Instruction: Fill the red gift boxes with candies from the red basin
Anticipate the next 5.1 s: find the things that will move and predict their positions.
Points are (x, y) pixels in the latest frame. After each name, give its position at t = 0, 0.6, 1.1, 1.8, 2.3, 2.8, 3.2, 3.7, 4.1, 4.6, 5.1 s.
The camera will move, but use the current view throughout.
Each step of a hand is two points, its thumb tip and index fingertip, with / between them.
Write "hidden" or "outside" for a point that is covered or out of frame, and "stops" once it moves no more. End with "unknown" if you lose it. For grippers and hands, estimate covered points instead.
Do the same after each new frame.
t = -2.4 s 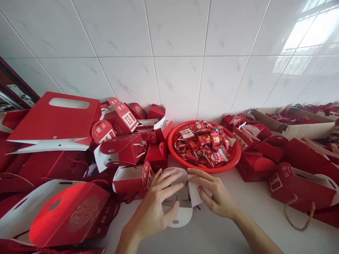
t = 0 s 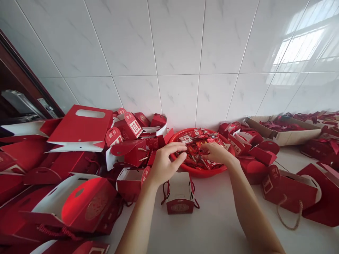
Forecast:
left hand: (185, 153)/(188, 151) (184, 145)/(189, 143) (180, 150)/(186, 146) (184, 145)/(189, 145) (191, 156)/(196, 148) (188, 143)/(190, 145) (186, 140)/(189, 142) (190, 142)/(191, 142) (186, 139)/(186, 140) (186, 139)/(187, 140) (180, 139)/(185, 137)
right hand: (203, 156)/(199, 152) (202, 152)/(201, 155) (201, 145)/(201, 148) (206, 151)/(204, 152) (209, 157)/(204, 156) (201, 144)/(200, 144) (199, 146)/(197, 147) (194, 142)/(192, 139) (208, 159)/(204, 157) (207, 157)/(202, 154) (201, 144)/(197, 143)

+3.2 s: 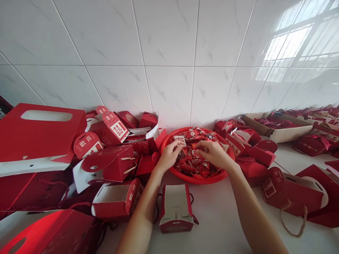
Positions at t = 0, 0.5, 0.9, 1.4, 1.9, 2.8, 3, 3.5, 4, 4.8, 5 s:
left hand: (182, 144)/(185, 145) (187, 147)/(188, 146) (181, 143)/(182, 144) (182, 143)/(182, 143) (175, 143)/(180, 140) (185, 146)/(186, 142) (188, 147)/(188, 143) (185, 144)/(186, 144) (183, 142)/(183, 143) stops
right hand: (197, 151)/(195, 151) (191, 147)/(189, 143) (207, 164)/(203, 162) (206, 163)/(200, 160) (199, 149)/(195, 148) (190, 147)/(187, 144) (189, 149)/(185, 144) (189, 149)/(187, 147) (197, 162)/(187, 157) (201, 153)/(197, 152) (206, 157)/(203, 157)

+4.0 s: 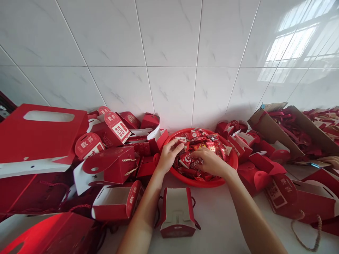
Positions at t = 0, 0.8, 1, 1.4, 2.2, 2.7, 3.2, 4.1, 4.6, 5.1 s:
handful of red wrapped candies: (181, 147) (179, 147) (180, 146) (181, 146) (180, 146) (180, 146) (183, 147) (172, 146) (175, 146) (184, 148)
left hand: (185, 144)/(185, 145) (185, 144)/(185, 145) (184, 143)/(183, 145) (184, 143)/(183, 145) (185, 143)/(184, 145) (184, 142)/(182, 144) (184, 143)/(186, 141) (175, 137)/(172, 139) (176, 138)/(176, 138) (188, 145)/(189, 144)
right hand: (199, 165)/(189, 159) (203, 155)/(199, 154) (209, 159)/(206, 159) (202, 155)/(195, 155) (204, 157)/(201, 159) (203, 146)/(205, 140) (188, 150)/(194, 148) (190, 163)/(186, 161) (195, 147)/(198, 146) (195, 147)/(195, 144)

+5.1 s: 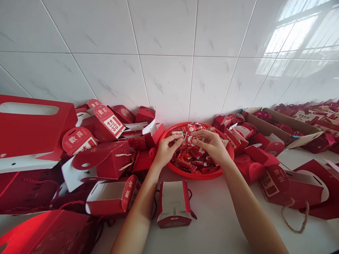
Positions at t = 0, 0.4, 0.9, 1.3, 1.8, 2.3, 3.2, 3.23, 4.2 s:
handful of red wrapped candies: (180, 142) (184, 143) (187, 141) (188, 137) (188, 140) (183, 135) (184, 133) (183, 134) (185, 136)
left hand: (184, 139)/(185, 138) (185, 142)/(185, 139) (185, 143)/(183, 139) (181, 137)/(181, 136) (184, 141)/(183, 136) (180, 138)/(177, 133) stops
right hand: (191, 140)/(191, 138) (191, 140)/(190, 139) (189, 147)/(189, 137) (191, 142)/(193, 136) (189, 143)/(189, 136) (208, 135)/(210, 128) (194, 145)/(187, 141) (198, 144)/(191, 138) (208, 136)/(206, 134)

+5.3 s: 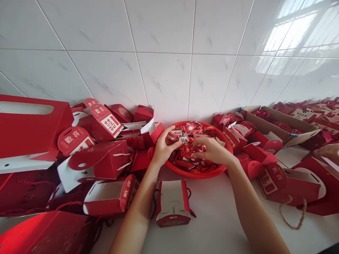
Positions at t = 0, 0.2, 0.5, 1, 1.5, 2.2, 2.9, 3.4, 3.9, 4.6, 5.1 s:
handful of red wrapped candies: (179, 139) (181, 143) (185, 138) (187, 137) (182, 154) (169, 184) (168, 193) (163, 190) (172, 181) (175, 185) (174, 185)
left hand: (182, 141)/(176, 127) (183, 142)/(178, 129) (184, 142)/(181, 132) (181, 138)/(185, 132) (175, 162)/(182, 152) (163, 183)/(173, 182) (163, 183)/(170, 180) (163, 181)/(169, 176) (171, 169)/(176, 163) (171, 183)/(179, 184) (169, 188)/(177, 189)
right hand: (192, 154)/(193, 151) (192, 142)/(195, 140) (193, 135)/(194, 135) (199, 130)/(198, 131) (198, 146)/(197, 141) (179, 189)/(179, 187) (182, 199)/(172, 194) (175, 201)/(170, 211) (165, 184)/(175, 187) (187, 198)/(185, 197) (192, 195)/(190, 203)

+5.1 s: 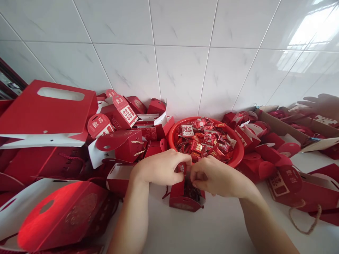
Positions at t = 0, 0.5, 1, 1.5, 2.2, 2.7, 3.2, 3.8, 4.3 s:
small red gift box with cord handles: (187, 193) (187, 193) (187, 193) (187, 193) (188, 190) (189, 191) (192, 194) (191, 186) (188, 188)
handful of red wrapped candies: (185, 174) (183, 171) (177, 170) (185, 166) (189, 189) (187, 193) (188, 192) stops
left hand: (181, 175)/(188, 176) (179, 173)/(185, 173) (173, 169)/(178, 169) (179, 174)/(188, 163) (175, 175)/(182, 175) (175, 176)/(185, 177) (177, 179)/(185, 181) (178, 170)/(183, 172) (176, 170)/(180, 166)
right hand: (202, 184)/(200, 190) (197, 177)/(192, 183) (190, 182)/(192, 188) (184, 170)/(183, 168) (191, 179)/(194, 182) (193, 186)/(196, 191) unknown

